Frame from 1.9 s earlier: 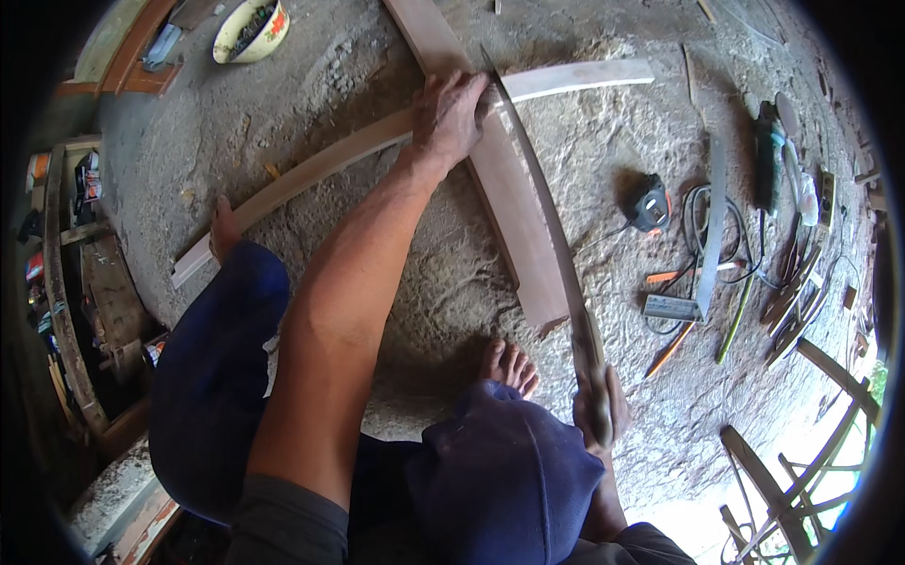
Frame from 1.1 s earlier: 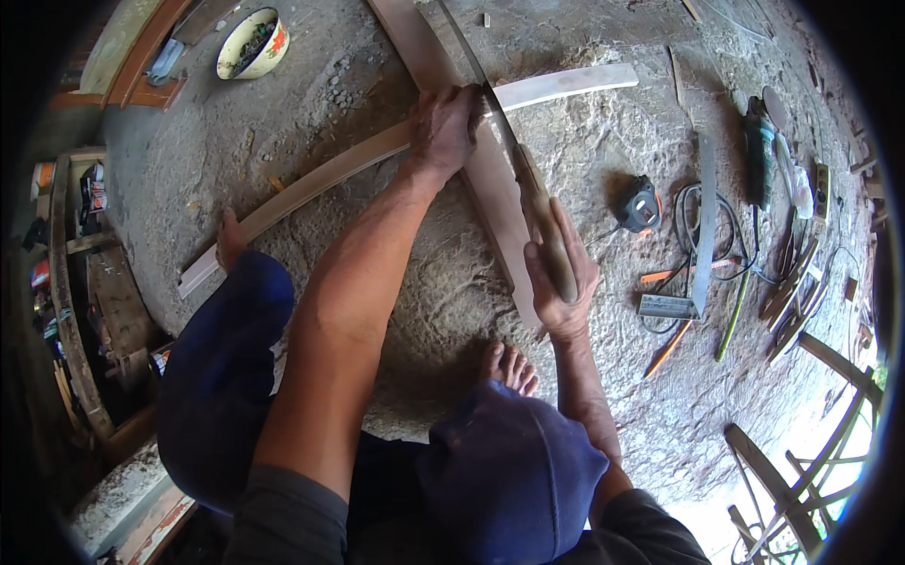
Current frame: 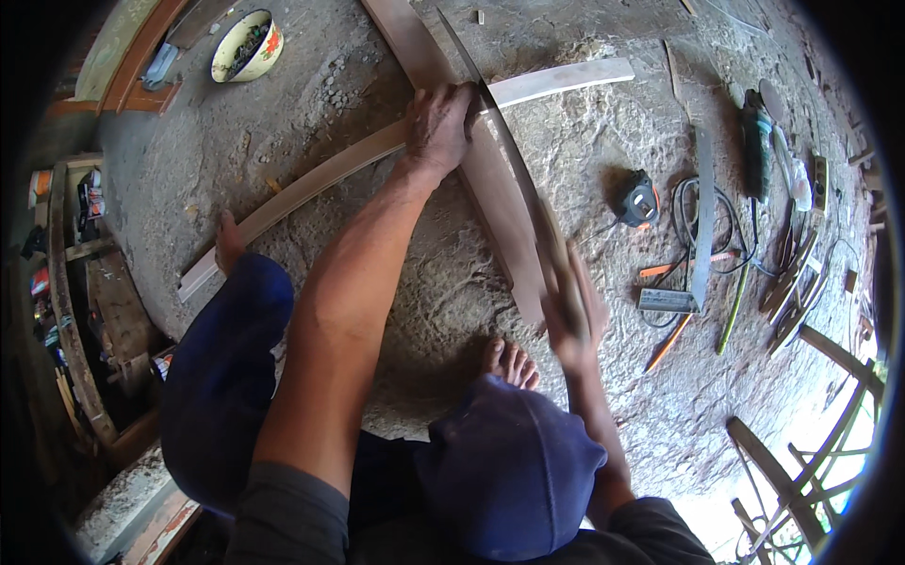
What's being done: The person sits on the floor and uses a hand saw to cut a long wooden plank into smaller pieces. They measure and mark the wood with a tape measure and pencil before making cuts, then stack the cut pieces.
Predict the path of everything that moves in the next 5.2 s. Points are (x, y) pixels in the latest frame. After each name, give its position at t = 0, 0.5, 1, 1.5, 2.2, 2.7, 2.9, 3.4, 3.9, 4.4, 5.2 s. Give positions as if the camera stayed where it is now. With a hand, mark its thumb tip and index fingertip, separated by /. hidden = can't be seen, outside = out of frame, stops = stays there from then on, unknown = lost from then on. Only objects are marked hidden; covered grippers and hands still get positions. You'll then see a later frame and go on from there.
hand saw with wooden handle: (520, 172) (521, 166) (518, 154) (518, 157) (548, 238) (550, 241) (512, 137) (516, 146) (519, 157) (532, 191) (541, 212)
right hand: (548, 292)/(565, 254) (550, 288)/(565, 248) (548, 274)/(560, 235) (544, 273)/(560, 230) (577, 373)/(583, 339) (580, 379)/(589, 353) (540, 248)/(551, 211) (543, 256)/(554, 218) (548, 275)/(557, 234) (560, 312)/(575, 273) (572, 347)/(589, 316)

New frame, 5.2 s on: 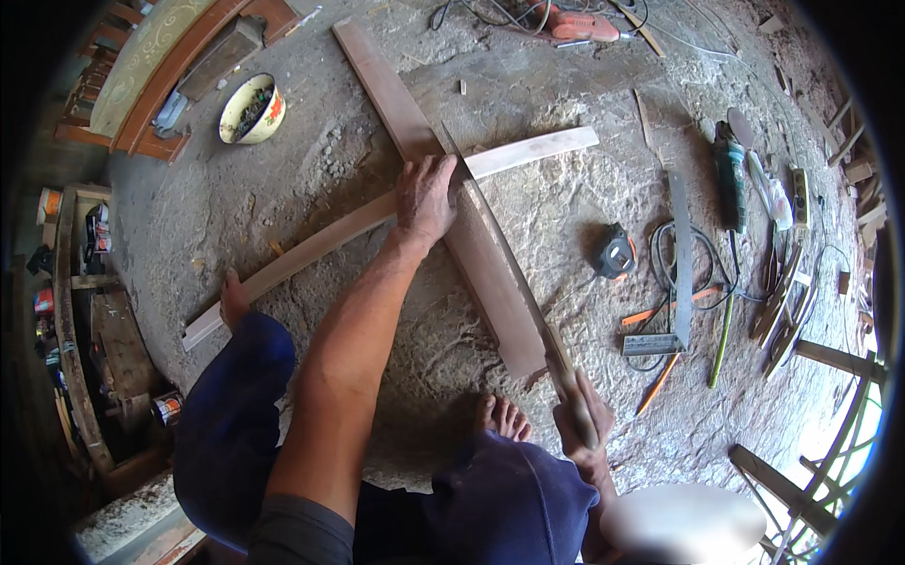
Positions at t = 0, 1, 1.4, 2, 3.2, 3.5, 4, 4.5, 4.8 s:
hand saw with wooden handle: (520, 280) (537, 256) (571, 265) (610, 155) (622, 160) stops
long narrow pale wooden plank: (378, 212) (310, 249) (324, 240) (323, 242) (354, 216) (378, 212) (378, 213) (393, 204) (397, 201)
left hand: (449, 189)/(451, 162) (426, 205)/(419, 176) (322, 256)/(321, 226) (321, 256)/(321, 225) (331, 252)/(328, 212) (329, 259)/(324, 227) (353, 248)/(345, 215) (416, 208)/(412, 180) (424, 196)/(415, 173)
right hand: (556, 402)/(569, 372) (571, 390)/(592, 355) (575, 381)/(601, 351) (658, 267)/(628, 237) (473, 153)/(465, 162) (494, 151)/(487, 162) (494, 151)/(486, 163) (513, 147)/(506, 156) (517, 139)/(511, 150)

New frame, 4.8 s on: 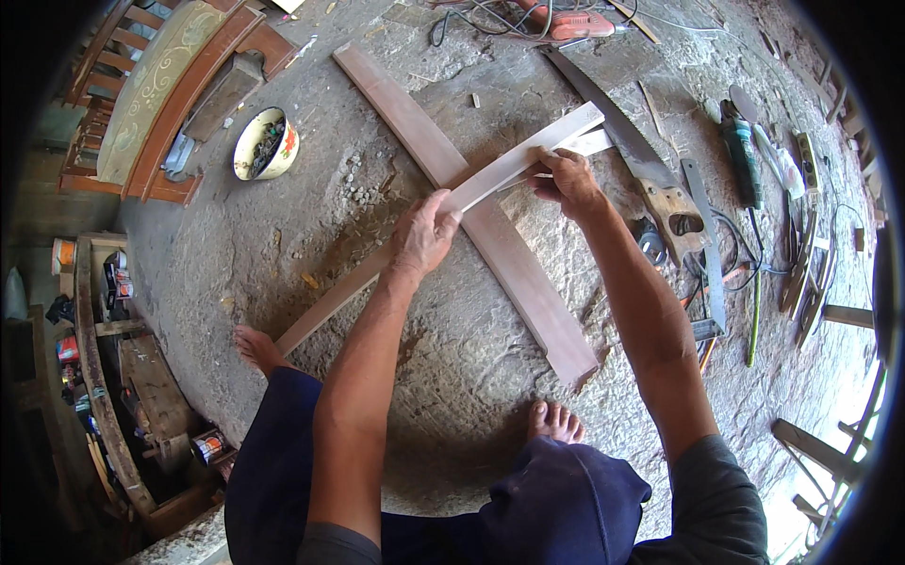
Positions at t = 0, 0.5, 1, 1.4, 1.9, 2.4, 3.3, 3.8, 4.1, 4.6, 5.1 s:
long narrow pale wooden plank: (427, 222) (416, 204) (442, 214) (444, 216) (458, 207) (442, 219) (436, 226) (439, 228) (440, 226) (449, 214) (445, 216)
short pale wooden offcut: (573, 147) (554, 152) (606, 195) (607, 207) stops
left hand: (453, 213)/(441, 191) (433, 187)/(417, 175) (451, 209)/(435, 197) (452, 211)/(434, 202) (447, 211)/(436, 209) (459, 225)/(446, 201) (463, 224)/(451, 198) (462, 224)/(453, 198) (462, 224)/(454, 198) (459, 222)/(454, 199) (482, 209)/(471, 184)
right hand: (537, 147)/(532, 158) (538, 180)/(515, 154) (597, 239)/(581, 221) (584, 138)/(557, 117) (546, 154)/(546, 157) (555, 155)/(544, 148) (602, 116)/(603, 118) (609, 122)/(606, 119) (607, 120)/(605, 119) (647, 134)/(644, 120) (673, 222)/(671, 189)

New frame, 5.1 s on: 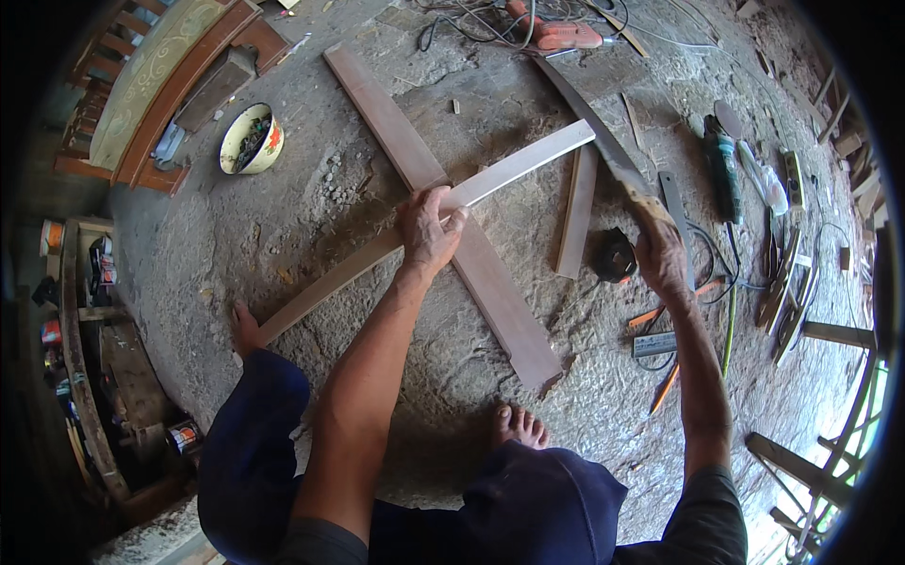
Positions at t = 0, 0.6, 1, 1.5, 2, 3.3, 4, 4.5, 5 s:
hand saw with wooden handle: (615, 158) (636, 246) (537, 281) (532, 291) (532, 294) (521, 283) (550, 318) (551, 323) (552, 328)
long narrow pale wooden plank: (419, 219) (406, 231) (402, 231) (401, 233) (401, 233) (398, 234) (408, 231) stops
left hand: (455, 213)/(445, 188) (457, 209)/(448, 189) (450, 188)/(448, 186) (459, 186)/(451, 193) (458, 185)/(450, 188) (458, 203)/(455, 187) (464, 207)/(452, 182) stops
right hand: (646, 233)/(646, 200) (658, 385)/(700, 341) (581, 394)/(605, 356) (576, 395)/(595, 359) (577, 396)/(593, 363) (562, 373)/(575, 335) (593, 425)/(603, 400) (600, 436)/(608, 414) (599, 439)/(605, 417)

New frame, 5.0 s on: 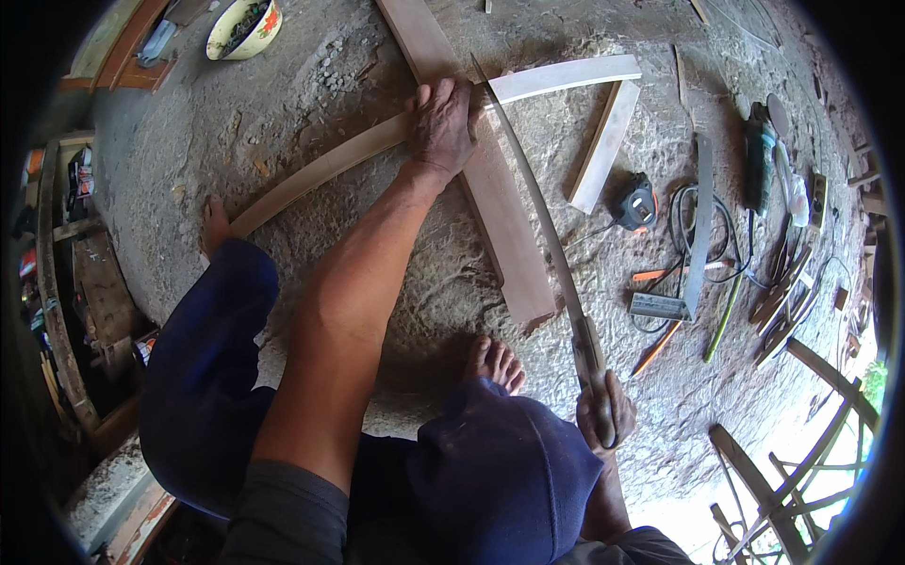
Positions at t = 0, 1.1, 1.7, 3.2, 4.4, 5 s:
hand saw with wooden handle: (560, 263) (537, 209) (511, 118) (520, 144) (545, 180) (701, 188)
long narrow pale wooden plank: (407, 127) (404, 134) (406, 129) (403, 129) (395, 131) (324, 164)
left hand: (473, 114)/(469, 95) (475, 115)/(467, 91) (477, 114)/(468, 81) (471, 121)/(462, 93) (467, 109)/(463, 85) (426, 118)/(431, 97)
right hand: (583, 395)/(596, 374) (559, 328)/(573, 302) (534, 239)/(547, 202) (544, 277)/(559, 246) (557, 296)/(576, 268) (663, 288)/(662, 267)

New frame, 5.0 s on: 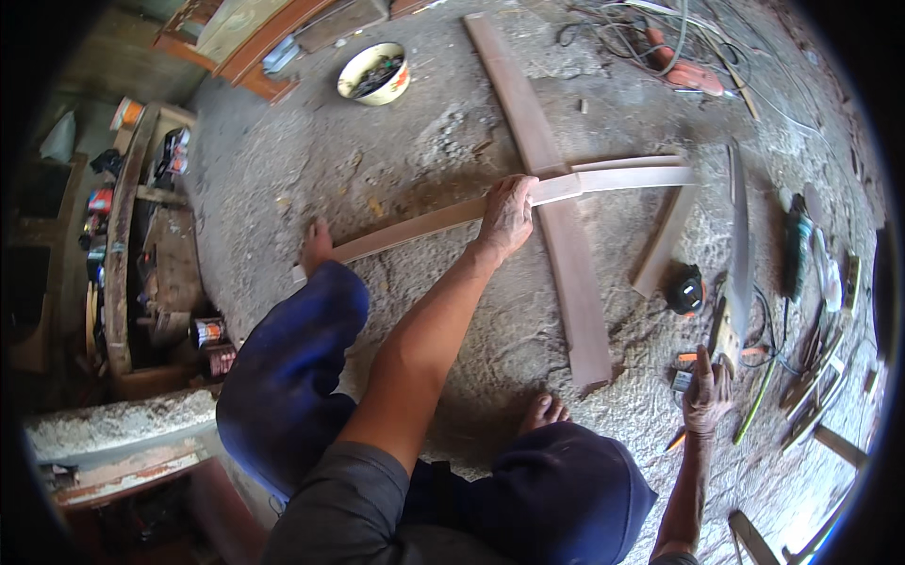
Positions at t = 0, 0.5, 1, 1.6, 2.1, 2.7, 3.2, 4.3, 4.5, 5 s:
hand saw with wooden handle: (740, 275) (719, 276) (718, 258) stops
long narrow pale wooden plank: (436, 219) (436, 221) (421, 224) (401, 188) (587, 144) (492, 224) (490, 226) (481, 233) stops
left hand: (526, 199)/(533, 181) (439, 233)/(440, 205) (443, 233)/(442, 205) (442, 211)/(414, 201) (521, 202)/(506, 167) (469, 240)/(469, 214) (473, 242)/(471, 215) (407, 244)/(412, 228) (374, 253)/(359, 250) (370, 251)/(356, 245)
right hand: (703, 366)/(703, 345) (680, 381)/(680, 342) (534, 200)/(522, 182) (524, 224)/(528, 213) (513, 253)/(518, 239) (608, 230)/(601, 198) (608, 223)/(607, 202) (611, 217)/(607, 201) (618, 220)/(613, 203) (613, 214)/(607, 197)

